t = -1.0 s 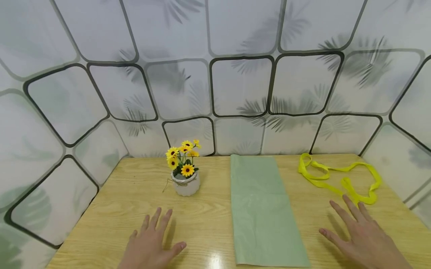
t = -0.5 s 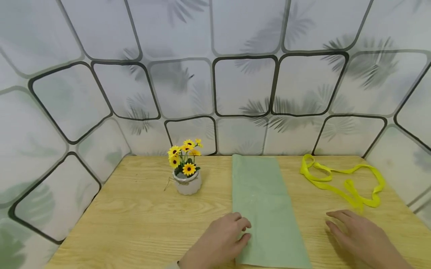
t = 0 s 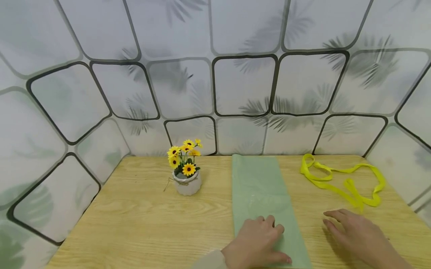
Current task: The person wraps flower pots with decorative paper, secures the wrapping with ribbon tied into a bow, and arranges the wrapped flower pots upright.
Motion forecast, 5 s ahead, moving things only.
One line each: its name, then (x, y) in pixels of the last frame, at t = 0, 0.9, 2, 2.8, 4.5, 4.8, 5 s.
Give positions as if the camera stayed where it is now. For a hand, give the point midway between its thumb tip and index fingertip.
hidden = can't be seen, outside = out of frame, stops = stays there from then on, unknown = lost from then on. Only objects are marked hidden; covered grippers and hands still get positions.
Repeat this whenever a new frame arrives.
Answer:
green and tan wrapping paper: (263, 205) (262, 200) (268, 208) (270, 206) stops
yellow ribbon: (348, 182) (348, 182) (348, 182) (348, 182) hidden (351, 175) (356, 178)
left hand: (285, 248) (273, 217) (241, 213) (225, 225) stops
right hand: (323, 219) (302, 232) (301, 246) (322, 244) unknown

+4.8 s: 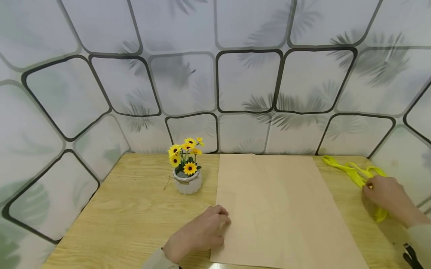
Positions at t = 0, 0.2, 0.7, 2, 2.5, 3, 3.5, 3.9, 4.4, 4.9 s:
white pot of yellow sunflowers: (188, 176) (188, 176) (188, 176) (188, 174) (187, 174) (189, 174) (192, 172) (200, 172) (213, 174) (229, 174)
yellow ribbon: (360, 179) (369, 185) stops
left hand: (227, 232) (227, 230) (188, 189) (187, 175) (188, 173) (190, 175) (193, 171) (202, 170) (214, 171) (229, 172)
right hand: (364, 189) (345, 193) (326, 235) (327, 252) (327, 252) (328, 252) (329, 254) stops

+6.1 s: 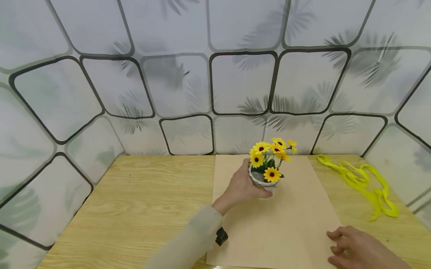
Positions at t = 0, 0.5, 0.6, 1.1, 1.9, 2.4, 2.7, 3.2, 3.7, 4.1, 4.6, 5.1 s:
white pot of yellow sunflowers: (266, 178) (281, 179) (284, 180) (290, 181) (286, 185) (285, 185) (285, 185) (285, 185) (284, 185) (289, 184) (293, 181) (295, 181)
left hand: (265, 177) (280, 179) (282, 178) (288, 180) (272, 187) (249, 216) (247, 217) (245, 214) (245, 215) (247, 209) (264, 176) (274, 184)
right hand: (326, 254) (326, 255) (326, 255) (327, 255) (320, 245) (304, 204) (298, 187) (287, 182) (286, 183) (291, 181) (296, 181) (297, 182)

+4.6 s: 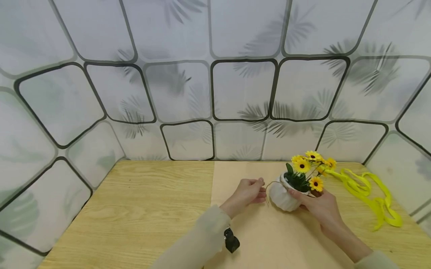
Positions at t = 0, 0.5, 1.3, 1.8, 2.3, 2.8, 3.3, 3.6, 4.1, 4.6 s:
white pot of yellow sunflowers: (294, 188) (295, 187) (296, 184) (297, 185) (299, 187) (298, 189) stops
left hand: (264, 182) (275, 190) (275, 180) (275, 179) (278, 178) (279, 179) (282, 180) stops
right hand: (297, 188) (298, 189) (301, 187) (301, 191) (301, 191) (301, 193) (304, 195) (303, 198) (312, 202) (302, 192)

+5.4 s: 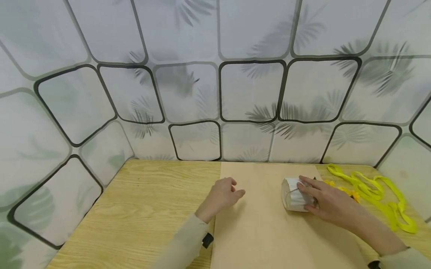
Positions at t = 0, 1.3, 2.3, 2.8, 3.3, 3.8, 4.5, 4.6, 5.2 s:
white pot of yellow sunflowers: (297, 194) (298, 194) (276, 189) (277, 189) (277, 189) (278, 189) (296, 192) (299, 193) (312, 195)
green and tan wrapping paper: (277, 218) (277, 218) (254, 214) (256, 214) (267, 216) (279, 220) (278, 212) (281, 211) (288, 209)
left hand: (240, 188) (220, 193) (201, 184) (214, 166) (238, 157) (259, 154) (281, 154) (283, 154) (288, 156)
right hand: (300, 197) (300, 196) (275, 190) (279, 189) (279, 191) (280, 191) (280, 192) (278, 193) (296, 171)

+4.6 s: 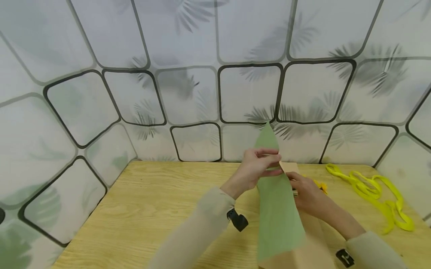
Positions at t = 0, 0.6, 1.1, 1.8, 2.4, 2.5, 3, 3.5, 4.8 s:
white pot of yellow sunflowers: (296, 191) (309, 193) hidden hidden hidden hidden hidden (312, 188) (303, 172)
green and tan wrapping paper: (279, 209) (285, 207) (289, 203) (289, 199) (292, 203) (292, 203) (289, 204) (287, 205) (289, 210)
left hand: (281, 154) (285, 156) (277, 160) (264, 180) (268, 179) (269, 179) stops
right hand: (277, 192) (293, 170) (298, 176) (303, 186) (303, 189) (304, 188) (300, 177) (297, 187) (278, 187)

